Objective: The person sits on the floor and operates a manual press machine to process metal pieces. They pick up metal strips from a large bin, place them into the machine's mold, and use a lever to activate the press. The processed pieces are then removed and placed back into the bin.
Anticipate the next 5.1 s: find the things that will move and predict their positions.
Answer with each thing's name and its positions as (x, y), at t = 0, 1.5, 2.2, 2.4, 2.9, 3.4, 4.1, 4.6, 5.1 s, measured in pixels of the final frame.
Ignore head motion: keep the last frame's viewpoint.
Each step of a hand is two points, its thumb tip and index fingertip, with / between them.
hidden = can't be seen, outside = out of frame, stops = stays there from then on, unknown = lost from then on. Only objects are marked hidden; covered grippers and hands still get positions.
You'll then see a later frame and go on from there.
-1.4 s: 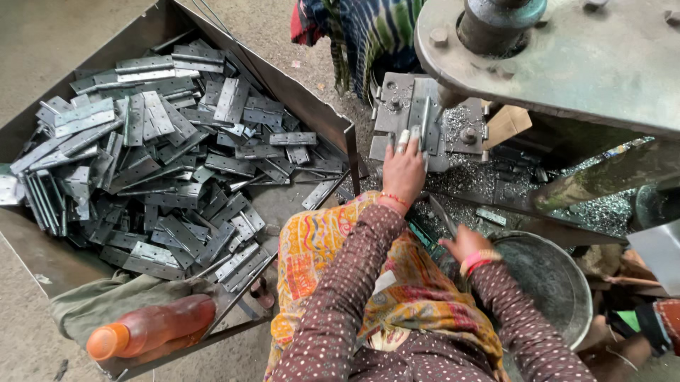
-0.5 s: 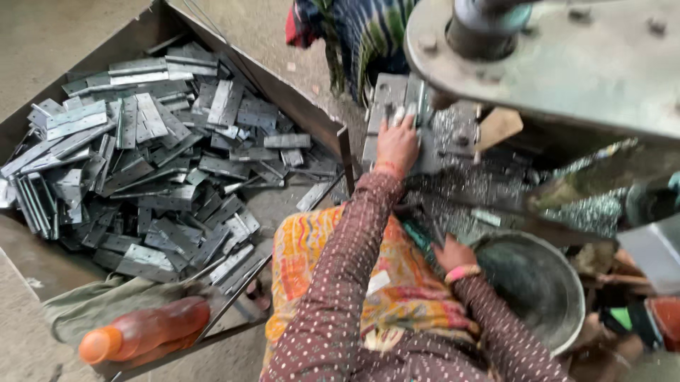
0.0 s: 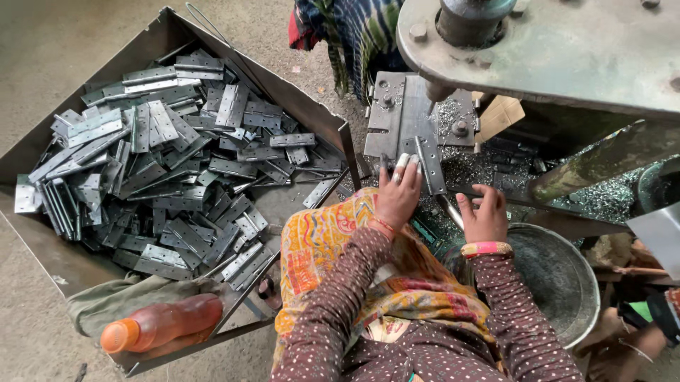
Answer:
metal press lever: (452, 211) (439, 218) (436, 222) (440, 205) (450, 219) (448, 213) (440, 210) stops
steel hinge: (427, 166) (415, 120) (413, 103) (415, 100) stops
steel hinge: (259, 154) (259, 154) (259, 154) (259, 154) (259, 154) (244, 149) (338, 145) (353, 145) (409, 150)
left hand: (419, 185)/(418, 175) (412, 146)/(408, 140) (411, 150)/(409, 146) (410, 139)/(408, 136) (366, 140)/(366, 128) (258, 156)/(258, 148) (360, 160)/(363, 147) (367, 165)/(370, 144) (414, 179)/(401, 166)
right hand: (457, 198)/(476, 191) (434, 236)/(450, 229) (429, 240)/(445, 238) (436, 229)/(457, 226) (442, 232)/(462, 230) (443, 235)/(464, 234) (435, 230)/(456, 227) stops

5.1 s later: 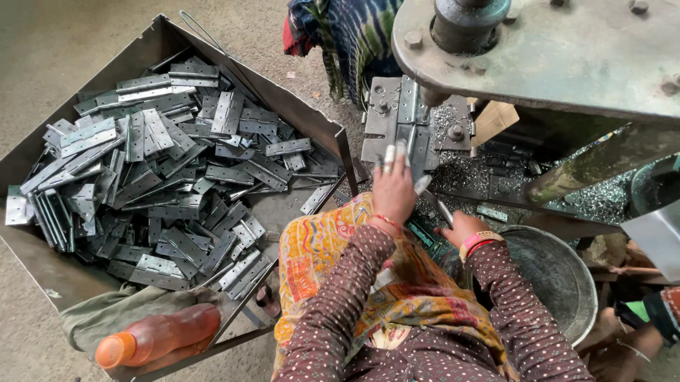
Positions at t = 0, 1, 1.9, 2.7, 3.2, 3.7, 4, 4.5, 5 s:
metal press lever: (442, 210) (439, 221) (437, 231) (439, 211) (441, 210) (442, 209) (449, 208) (441, 211) (437, 215)
steel hinge: (410, 151) (415, 135) (411, 124) (410, 106) (416, 103) (415, 108) (428, 172) (400, 146) (416, 137)
left hand: (416, 179)/(403, 166) (409, 166)/(406, 160) (408, 158)/(404, 153) (409, 135)/(406, 136) (410, 135)/(408, 137) (412, 144)/(410, 144) (422, 188)/(422, 180) (410, 154)/(403, 144) (420, 156)/(410, 153)
right hand: (437, 231)/(457, 227) (436, 237)/(452, 236) (430, 244)/(445, 243) (437, 233)/(456, 231) (441, 236)/(458, 233) (439, 223)/(457, 223) (444, 209)/(458, 209) (440, 218)/(457, 219) (435, 233)/(453, 229)

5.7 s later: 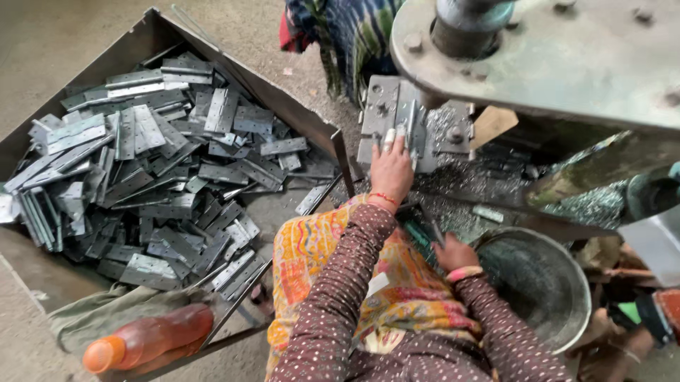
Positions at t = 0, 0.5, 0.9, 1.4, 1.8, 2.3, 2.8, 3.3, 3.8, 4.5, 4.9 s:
metal press lever: (435, 229) (434, 225) (436, 220) (438, 210) (438, 209) (433, 209) (439, 211) (436, 213) (435, 214) (434, 204) (434, 218)
steel hinge: (410, 126) (409, 105) (410, 91) (407, 93) (407, 93) (407, 93) (407, 93) (407, 93) (407, 93) hidden hidden
steel hinge: (284, 146) (284, 146) (284, 146) (284, 146) (291, 145) (344, 126) (409, 150) (408, 132) (410, 126) (410, 111) (409, 108)
left hand: (405, 158)/(401, 153) (409, 150)/(405, 148) (408, 131)/(405, 127) (292, 141)/(286, 119) (281, 147)/(283, 140) (340, 153)/(338, 134) (412, 180)/(405, 175) (408, 167)/(405, 161) (404, 169)/(402, 163) (410, 143)/(405, 141) (410, 147)/(405, 144)
right hand: (430, 245)/(443, 242) (429, 240)/(442, 235) (433, 234)/(449, 232) (445, 234)/(466, 229) (446, 236)/(469, 232) (434, 230)/(456, 225) (433, 230)/(455, 225) (433, 234)/(451, 229) (433, 235)/(447, 231) (435, 231)/(452, 227) (431, 236)/(447, 233)

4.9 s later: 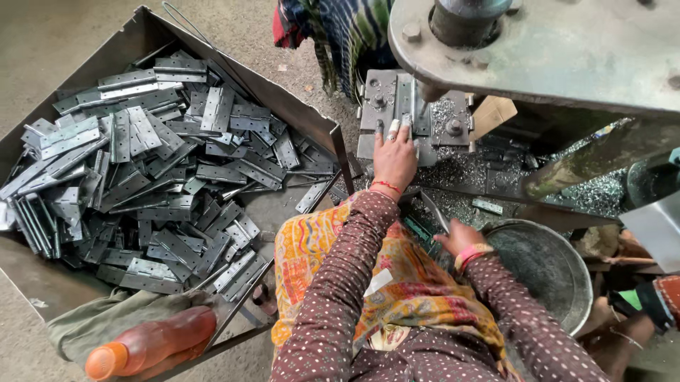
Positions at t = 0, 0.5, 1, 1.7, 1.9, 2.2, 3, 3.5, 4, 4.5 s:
steel hinge: (412, 103) (414, 94) (431, 169) (409, 140) (414, 131) (415, 130) (411, 113) (413, 100) (410, 91) (414, 90)
left hand: (413, 143)/(408, 140) (409, 126)/(407, 128) (420, 185)/(419, 178) (412, 164)/(401, 157) (414, 157)/(408, 151) (409, 157)/(407, 150) (411, 147)/(405, 138) (413, 138)/(411, 134) (409, 131)/(405, 128) (308, 133)/(293, 128)
right hand: (434, 233)/(450, 229) (431, 233)/(450, 230) (455, 198)/(477, 190) (449, 205)/(466, 197) (433, 228)/(453, 215) (434, 233)/(452, 221) (434, 231)/(448, 225) (433, 233)/(448, 227) (433, 232)/(448, 226) (451, 233)/(471, 226)

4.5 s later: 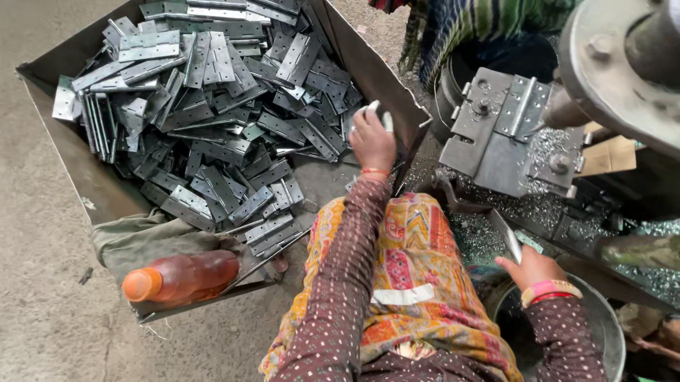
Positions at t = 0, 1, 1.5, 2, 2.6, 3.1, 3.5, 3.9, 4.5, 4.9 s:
metal press lever: (508, 238) (505, 233) (509, 237) (509, 235) (504, 231) (500, 226) (491, 238) (490, 246) (515, 246) (515, 246)
steel hinge: (351, 122) (350, 125) (495, 158) (512, 161) (508, 142) (514, 125) (512, 120) (517, 108) (517, 198) (491, 151)
left hand: (387, 118)/(373, 109) (351, 151)/(356, 144) (490, 191)/(494, 171) (509, 197)/(496, 187) (491, 179)/(487, 172) (501, 162)/(495, 158) (497, 166)/(493, 161) (495, 151)/(491, 151) (503, 211)/(502, 206) (496, 172)/(506, 145)
right hand: (500, 263)/(523, 263) (494, 257)/(518, 256) (494, 256)/(518, 254) (494, 255)/(516, 250) (490, 256)/(512, 255) (489, 251)/(512, 250) (482, 257)/(503, 255) (477, 262)/(493, 260) (536, 238)/(564, 234) (530, 240)/(552, 238)

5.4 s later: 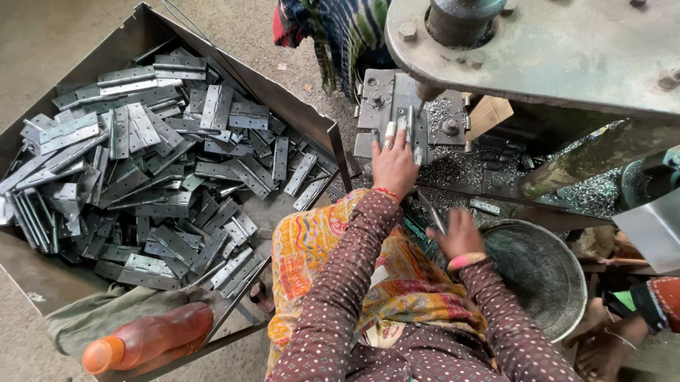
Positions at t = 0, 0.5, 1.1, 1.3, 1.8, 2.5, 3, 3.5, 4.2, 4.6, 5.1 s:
steel hinge: (409, 132) (411, 132) (406, 110) (409, 115) (413, 106) (412, 92) stops
steel hinge: (279, 158) (279, 158) (279, 158) (279, 158) (279, 158) (279, 158) (273, 147) (354, 111) (415, 152) (413, 142) (411, 135)
left hand: (414, 154)/(406, 149) (408, 160)/(403, 152) (405, 138)/(401, 131) (407, 150)/(402, 147) (414, 149)/(408, 148) (328, 132)/(322, 124) (272, 162)/(267, 156) (339, 142)/(341, 133) (412, 189)/(405, 183) (409, 172)/(404, 160) (412, 170)/(405, 162)
right hand: (426, 229)/(454, 207) (435, 229)/(452, 222) (431, 232)/(445, 227) (429, 235)/(446, 232) (430, 239)/(448, 235) (441, 230)/(461, 225) (441, 232)/(463, 228) (436, 227)/(458, 222) (435, 226)/(457, 220) (436, 225)/(459, 219) (431, 237)/(449, 232)

